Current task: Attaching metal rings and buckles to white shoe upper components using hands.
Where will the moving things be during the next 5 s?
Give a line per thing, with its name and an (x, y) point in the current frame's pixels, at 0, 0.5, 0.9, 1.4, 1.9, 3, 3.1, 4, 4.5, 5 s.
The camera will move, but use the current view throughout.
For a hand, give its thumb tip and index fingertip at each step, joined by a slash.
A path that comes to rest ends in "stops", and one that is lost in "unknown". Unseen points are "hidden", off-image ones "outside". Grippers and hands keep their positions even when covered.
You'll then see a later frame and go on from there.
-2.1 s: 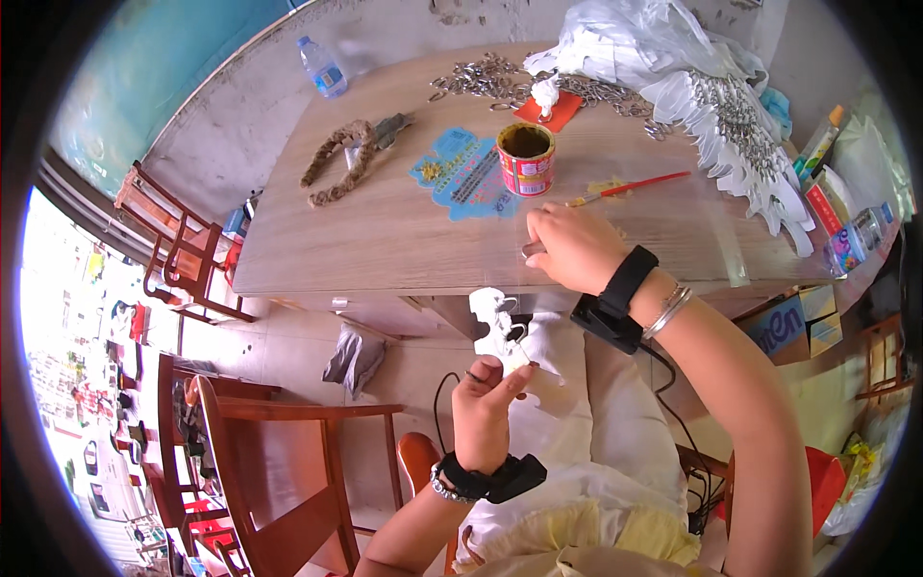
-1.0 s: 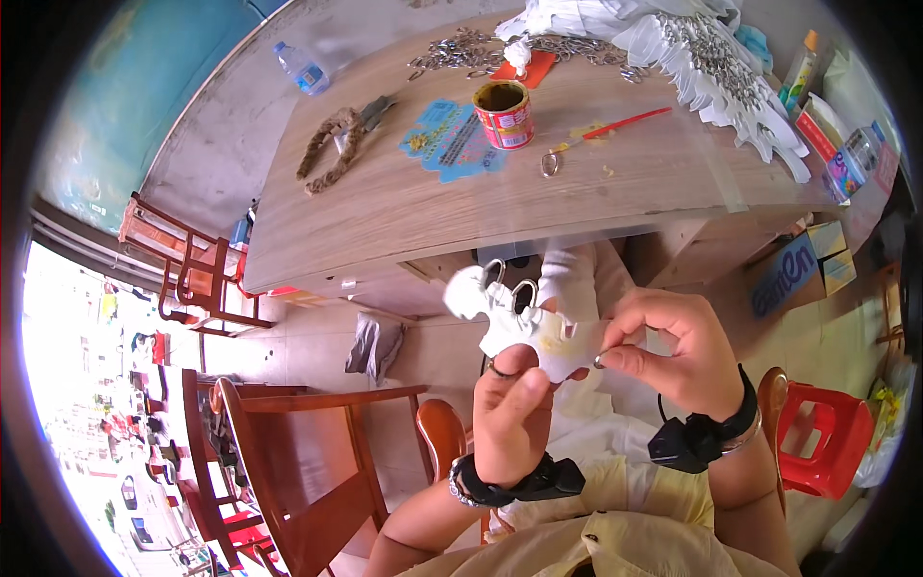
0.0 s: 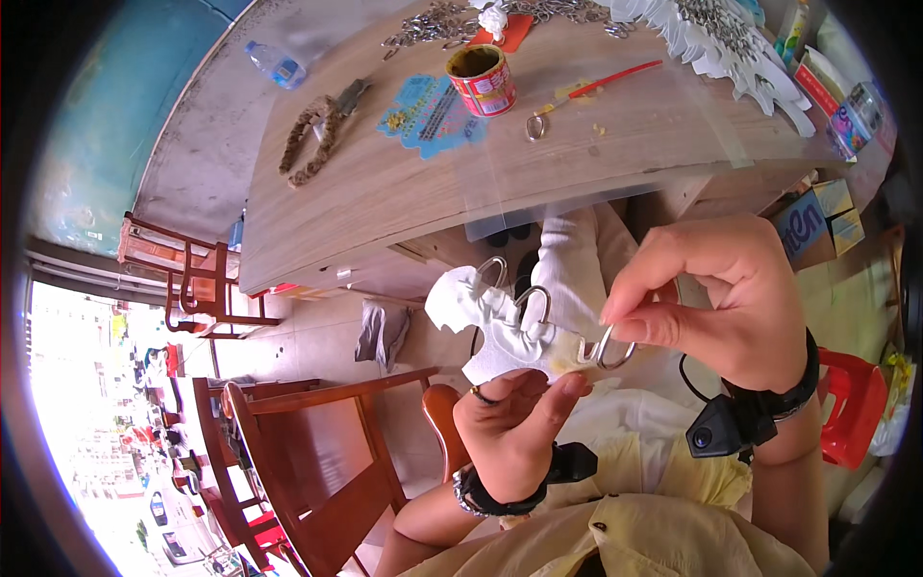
white shoe upper piece: (522, 340) (509, 355) (510, 346) (511, 346) (519, 349) (508, 338) (504, 338) (531, 335) (524, 326) (503, 322)
oval metal ring: (616, 346) (594, 351) (593, 353) (584, 353) (580, 357) (571, 363) (572, 364) (618, 374) (604, 364) (575, 337)
left hand: (572, 389)/(548, 349) (566, 391)/(545, 353) (561, 383)/(554, 373) (563, 386)/(546, 371) (553, 421)/(528, 353) (549, 405)/(523, 335) (550, 409)/(523, 338) (591, 414)/(569, 339) (582, 392)/(551, 319) (563, 379)/(521, 314)
right hand: (619, 339)/(621, 306) (585, 340)/(597, 318) (591, 350)/(603, 313) (576, 348)/(592, 319) (568, 341)/(593, 314) (614, 298)/(578, 280) (634, 267)/(577, 262) (603, 371)/(594, 354) (626, 340)/(604, 330) (600, 372)/(604, 343)

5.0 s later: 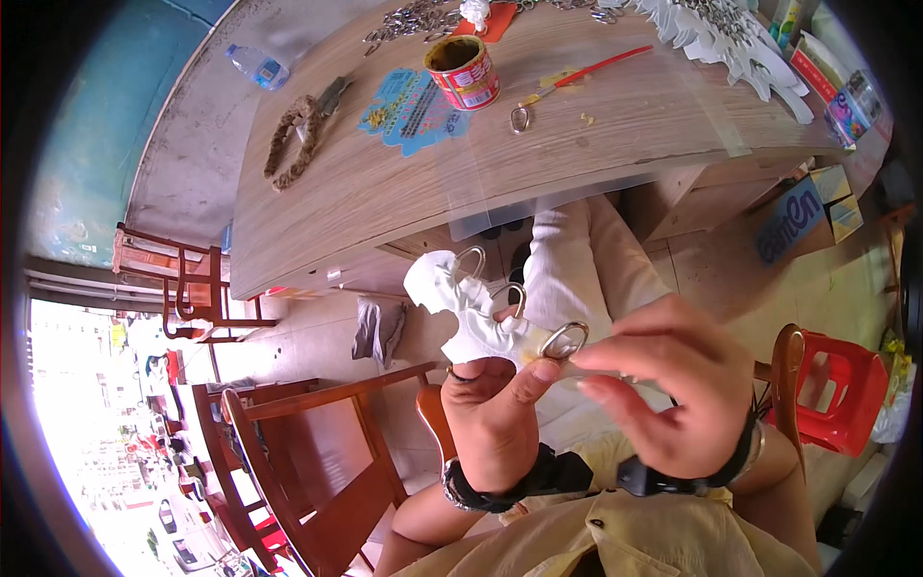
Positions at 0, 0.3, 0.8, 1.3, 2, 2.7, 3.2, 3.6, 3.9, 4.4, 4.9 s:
white shoe upper piece: (487, 329) (480, 342) (496, 327) (514, 319) (503, 324) (499, 319) (501, 315) (465, 334) (460, 346) (462, 338) (457, 343)
oval metal ring: (564, 342) (559, 334) (563, 330) (552, 334) (551, 332) (548, 325) (552, 336) (540, 333) (546, 336) (543, 335) (554, 340)
left hand: (552, 386)/(506, 320) (552, 384)/(499, 325) (546, 378)/(516, 330) (520, 373)/(532, 346) (528, 379)/(517, 349) (522, 370)/(518, 340) (527, 381)/(526, 326) (524, 381)/(513, 341) (528, 383)/(513, 345) (536, 370)/(512, 330) (543, 377)/(512, 342)
right hand: (589, 382)/(592, 353) (575, 358)/(576, 330) (579, 353)/(582, 345) (582, 380)/(566, 346) (564, 342)/(570, 325) (558, 349)/(570, 339) (564, 364)/(565, 351) (551, 368)/(561, 351) (539, 372)/(559, 348) (549, 363)/(560, 346) (553, 379)/(564, 365)

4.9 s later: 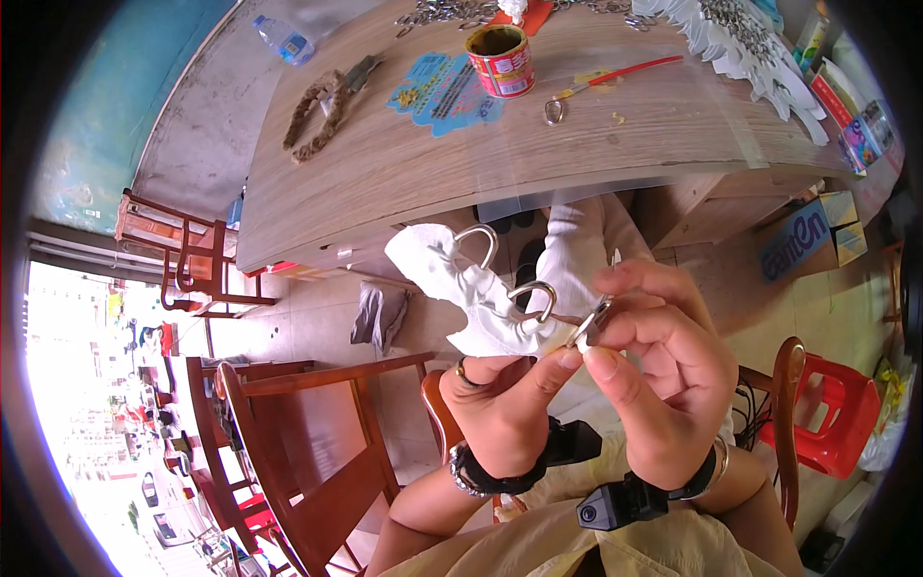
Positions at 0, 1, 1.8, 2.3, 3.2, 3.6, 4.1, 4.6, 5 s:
white shoe upper piece: (493, 317) (479, 343) (502, 409) (526, 436) (459, 376) (472, 371) (616, 328) (643, 260) (579, 263)
oval metal ring: (591, 320) (599, 342) (590, 336) (562, 340) (507, 296) (510, 284) (621, 271) (639, 309) (584, 331)
left hand: (572, 360)/(547, 321) (568, 376)/(537, 339) (569, 374)/(546, 346) (568, 392)/(521, 371) (567, 354)/(528, 318) (566, 350)/(527, 305) (622, 457)/(608, 305) (569, 554)/(608, 339) (598, 374)/(578, 337)
right hand: (592, 357)/(602, 344) (579, 401)/(594, 371) (574, 403)/(579, 376) (544, 414)/(567, 369) (523, 425)/(490, 352) (543, 413)/(505, 339) (646, 342)/(611, 316) (671, 340)/(634, 335) (652, 354)/(608, 345)

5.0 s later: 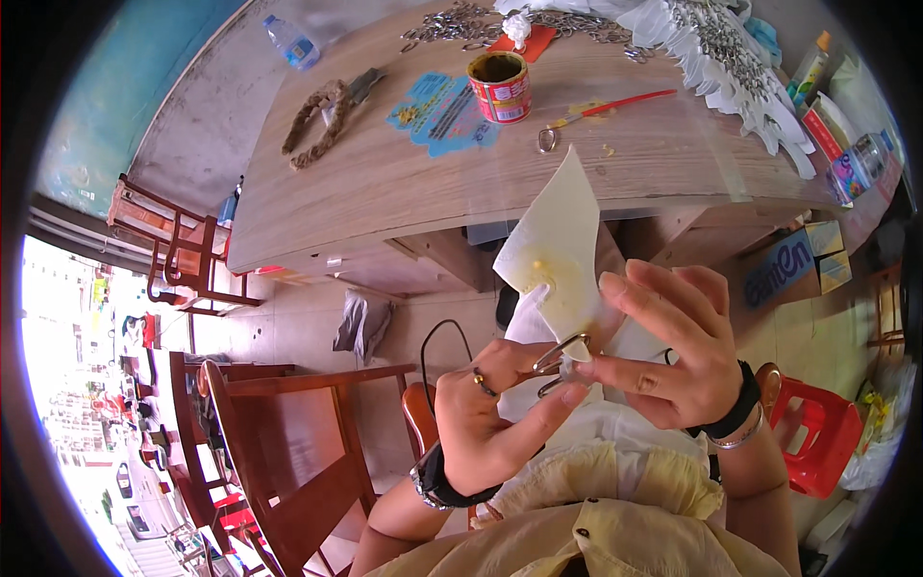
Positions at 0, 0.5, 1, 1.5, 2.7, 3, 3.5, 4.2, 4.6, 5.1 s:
white shoe upper piece: (560, 288) (541, 299) (543, 295) (539, 306) (581, 309) (580, 306) (599, 302) (579, 293) (576, 299) (560, 300)
oval metal ring: (561, 352) (555, 358) (548, 347) (553, 341) (548, 350) (564, 369) (569, 370) (570, 358) (564, 363) (556, 355)
left hand: (572, 392)/(555, 357) (576, 397)/(553, 371) (536, 356)/(547, 372) (552, 368)/(554, 368) (552, 378)/(547, 374) (558, 388)/(542, 389) (565, 383)/(554, 383) (563, 381)/(549, 373) (561, 389)/(549, 388) (555, 381)/(542, 383)
right hand: (624, 375)/(582, 365) (609, 387)/(582, 374) (596, 382)/(574, 373) (598, 376)/(579, 361) (649, 418)/(601, 392) (574, 392)/(592, 360) (579, 378)/(588, 354) (593, 355)/(595, 348) (585, 371)/(587, 360) (585, 371)/(582, 345)

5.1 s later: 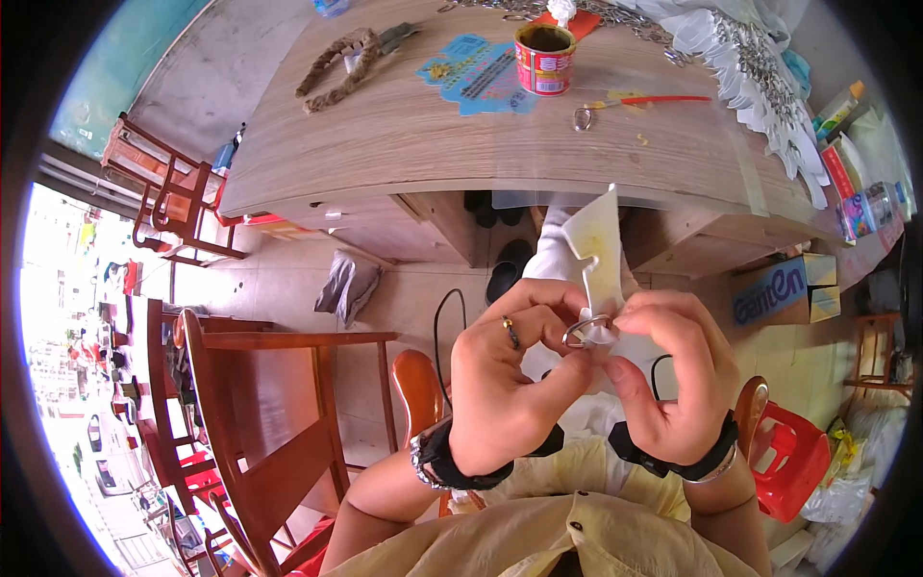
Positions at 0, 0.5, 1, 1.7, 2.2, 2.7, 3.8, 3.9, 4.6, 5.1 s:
left hand: (584, 360)/(568, 360) (584, 357)/(573, 359) (574, 343)/(568, 364) stops
right hand: (616, 353)/(625, 322) (622, 346)/(619, 329) (617, 331)/(624, 325) (612, 339)/(627, 316) (609, 334)/(619, 323) (613, 318)/(624, 311) (611, 326)/(616, 317) (610, 324)/(617, 316) (631, 321)/(623, 290) (632, 328)/(627, 309)

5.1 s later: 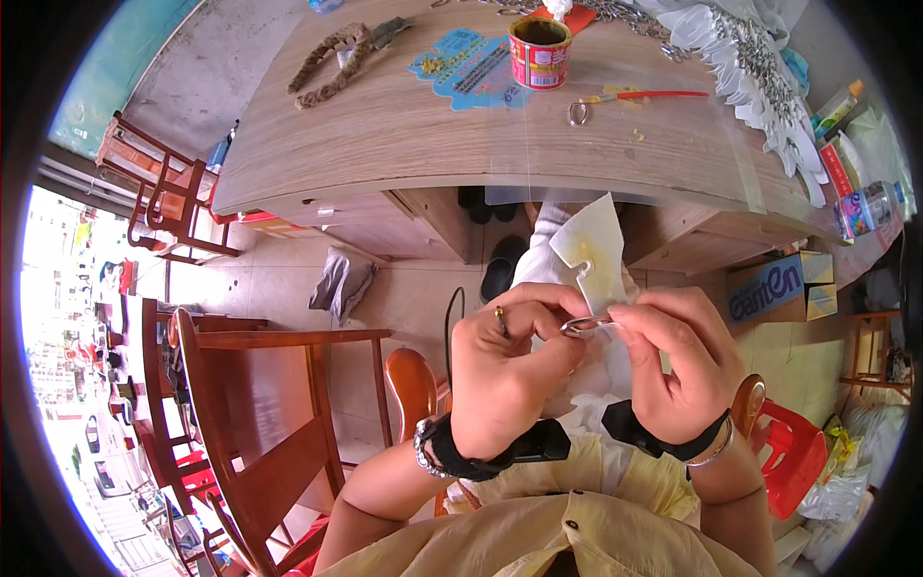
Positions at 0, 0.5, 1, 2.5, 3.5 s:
white shoe upper piece: (596, 267) (607, 270) (610, 281) (571, 399) (653, 371)
oval metal ring: (586, 326) (576, 334) (579, 344) (595, 355) (659, 355)
left hand: (573, 344)/(568, 360) (567, 351)/(547, 367) (569, 362)/(564, 352) (562, 395)/(540, 386) (630, 368)/(637, 362)
right hand: (628, 327)/(623, 307) (624, 333)/(613, 312) (615, 335)/(607, 317) (622, 360)/(621, 352) (681, 364)/(682, 361)

